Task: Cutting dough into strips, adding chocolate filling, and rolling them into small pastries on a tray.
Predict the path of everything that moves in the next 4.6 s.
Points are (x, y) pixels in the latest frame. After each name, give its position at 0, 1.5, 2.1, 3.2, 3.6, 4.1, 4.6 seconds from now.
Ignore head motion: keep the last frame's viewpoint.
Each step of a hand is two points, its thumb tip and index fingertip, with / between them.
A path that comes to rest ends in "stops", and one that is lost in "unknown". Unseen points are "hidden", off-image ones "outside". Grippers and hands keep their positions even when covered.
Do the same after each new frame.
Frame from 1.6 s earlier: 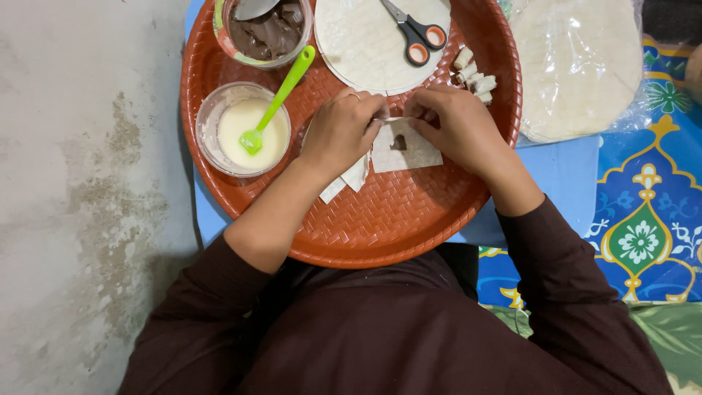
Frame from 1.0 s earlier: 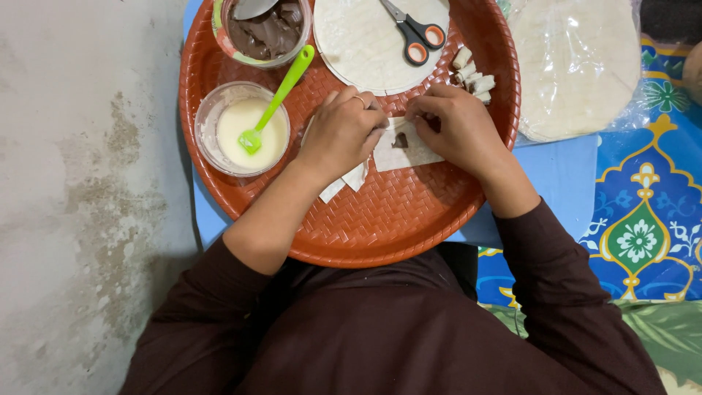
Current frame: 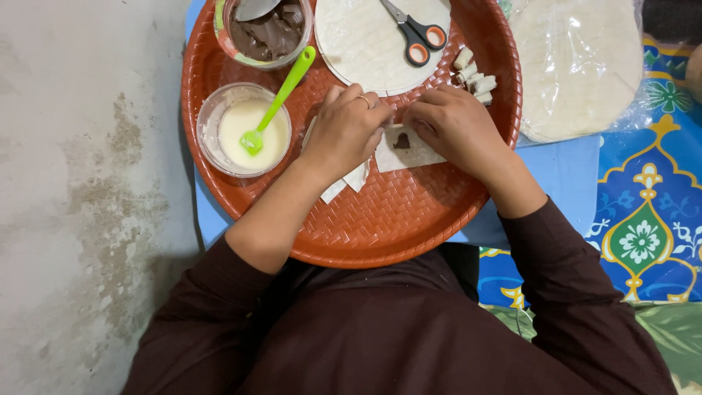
left hand: (378, 127)/(385, 121) (380, 130)/(393, 122) (377, 137)/(388, 134) (388, 138)/(386, 124) (386, 124)/(388, 113) (389, 122)/(386, 109) (386, 128)/(386, 120)
right hand: (413, 128)/(413, 122) (419, 135)/(418, 126) (423, 139)/(420, 137) (420, 135)/(421, 126) (421, 125)/(424, 115) (418, 119)/(422, 110) (419, 124)/(424, 118)

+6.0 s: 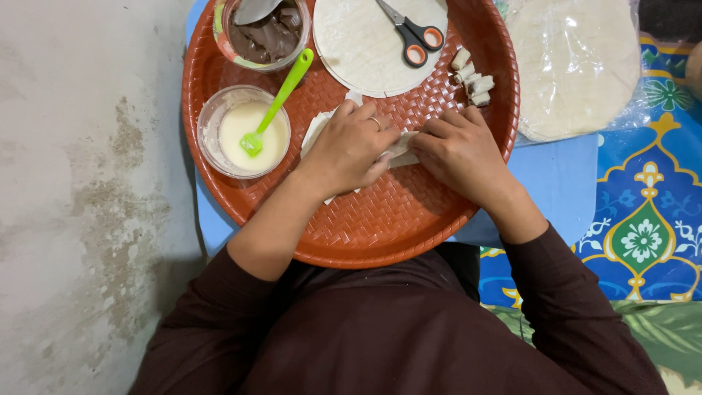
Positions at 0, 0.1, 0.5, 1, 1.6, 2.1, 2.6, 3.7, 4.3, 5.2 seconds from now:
left hand: (387, 157)/(387, 147) (388, 153)/(392, 142) (389, 152)/(390, 147) (391, 145)/(393, 124) (380, 143)/(388, 135) (378, 144)/(390, 143) (373, 151)/(378, 153) (380, 150)/(391, 133) (382, 164)/(392, 157) (396, 163)/(391, 158)
right hand: (418, 152)/(417, 147) (417, 152)/(415, 145) (414, 141)/(415, 125) (412, 144)/(412, 128) (416, 140)/(411, 129) (428, 139)/(418, 135) (436, 144)/(421, 140) (427, 144)/(422, 135) (439, 152)/(432, 149) (428, 157)/(432, 145)

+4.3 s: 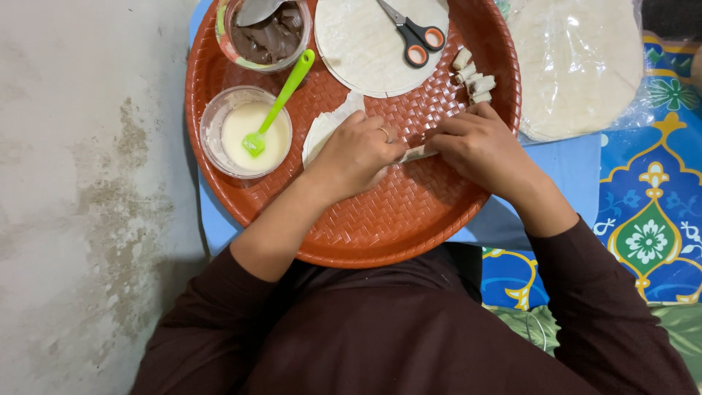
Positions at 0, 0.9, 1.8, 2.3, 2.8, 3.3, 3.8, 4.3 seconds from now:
small chocolate-filled dough wrapper: (414, 154) (413, 154) (409, 125) (417, 130) (418, 132) (417, 138) stops
left hand: (384, 164)/(394, 157) (398, 163)/(393, 157) (383, 143)/(389, 141) (394, 163)/(400, 161) (408, 171)/(412, 164) (410, 151)/(416, 126) (411, 151)/(421, 123) (405, 158)/(421, 138)
right hand: (441, 152)/(433, 149) (430, 157)/(434, 145) (438, 116)/(432, 113) (445, 119)/(430, 116) (445, 121)/(432, 115) (450, 117)/(437, 110) (440, 169)/(419, 155) (441, 171)/(415, 159)

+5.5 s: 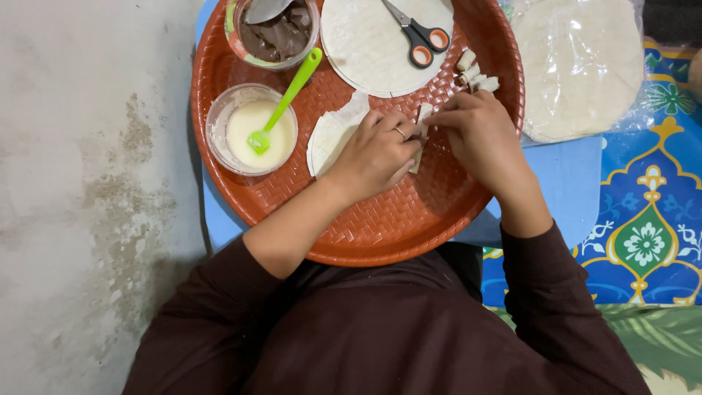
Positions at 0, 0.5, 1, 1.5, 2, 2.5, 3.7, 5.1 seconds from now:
small chocolate-filled dough wrapper: (421, 136) (423, 133) (421, 131) (422, 129) (426, 112) (423, 130) stops
green silicone pastry brush: (286, 100) (286, 100) (286, 100) (286, 100) (286, 100) (270, 132) (287, 128) (320, 106)
left hand: (411, 164)/(414, 154) (408, 161)/(417, 146) (409, 164)/(420, 139) (399, 168)/(409, 146) (407, 167)/(414, 159) (411, 167)/(417, 139) (410, 168)/(417, 144) (414, 164)/(425, 143)
right hand: (452, 127)/(430, 119) (454, 130)/(428, 123) (456, 132)/(429, 123) (393, 77)/(406, 26) (330, 88)/(327, 63) (283, 138)/(273, 129) (303, 95)/(312, 107) (357, 61)/(349, 86)

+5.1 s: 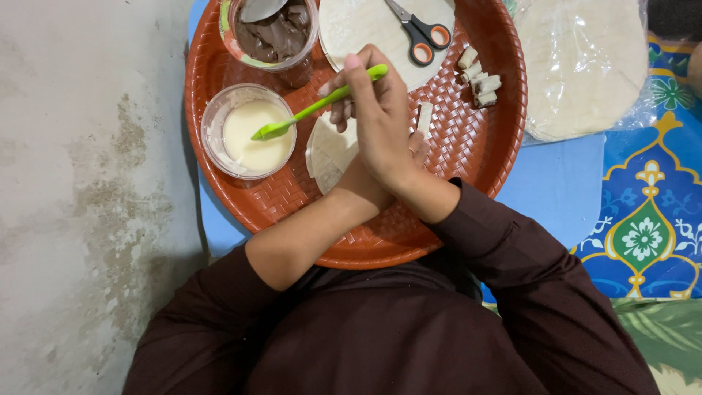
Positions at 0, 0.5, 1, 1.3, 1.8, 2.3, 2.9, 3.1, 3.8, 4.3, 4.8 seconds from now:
green silicone pastry brush: (318, 105) (332, 95) (445, 78) (513, 106) (508, 110) (522, 95) (509, 95) (533, 80) (295, 141) stops
left hand: (413, 162)/(425, 141) (414, 158)/(417, 138) (404, 170)/(418, 143) (402, 171)/(414, 150) (401, 172)/(411, 155) (399, 172)/(412, 153) (397, 171)/(414, 150) (399, 171)/(414, 151) (416, 171)/(422, 138) (392, 171)/(411, 167) (402, 166)/(415, 157)
right hand: (356, 59)/(347, 85) (374, 48)/(365, 71) (536, 54)/(512, 64) (597, 77)/(567, 97) (577, 81)/(559, 103) (597, 74)/(571, 94) (583, 67)/(559, 90) (624, 62)/(589, 83) (317, 150)/(304, 123) (432, 172)/(429, 162) (425, 182)/(421, 168)

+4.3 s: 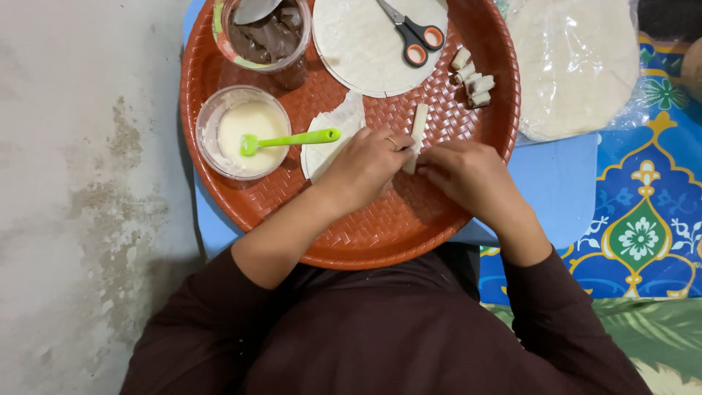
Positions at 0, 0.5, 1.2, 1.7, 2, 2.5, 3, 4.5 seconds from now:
left hand: (387, 171)/(405, 167) (397, 167)/(410, 157) (407, 169)/(407, 156) (409, 154)/(405, 147) (410, 149)/(405, 144) (402, 157)/(409, 152) (406, 159)/(404, 150) (406, 163)/(406, 147)
right hand: (427, 172)/(424, 162) (420, 182)/(415, 169) (420, 156)/(421, 152) (418, 152)/(425, 143) (417, 147)/(432, 137) (434, 161)/(441, 150) (416, 162)/(430, 146) (418, 153)/(430, 132)

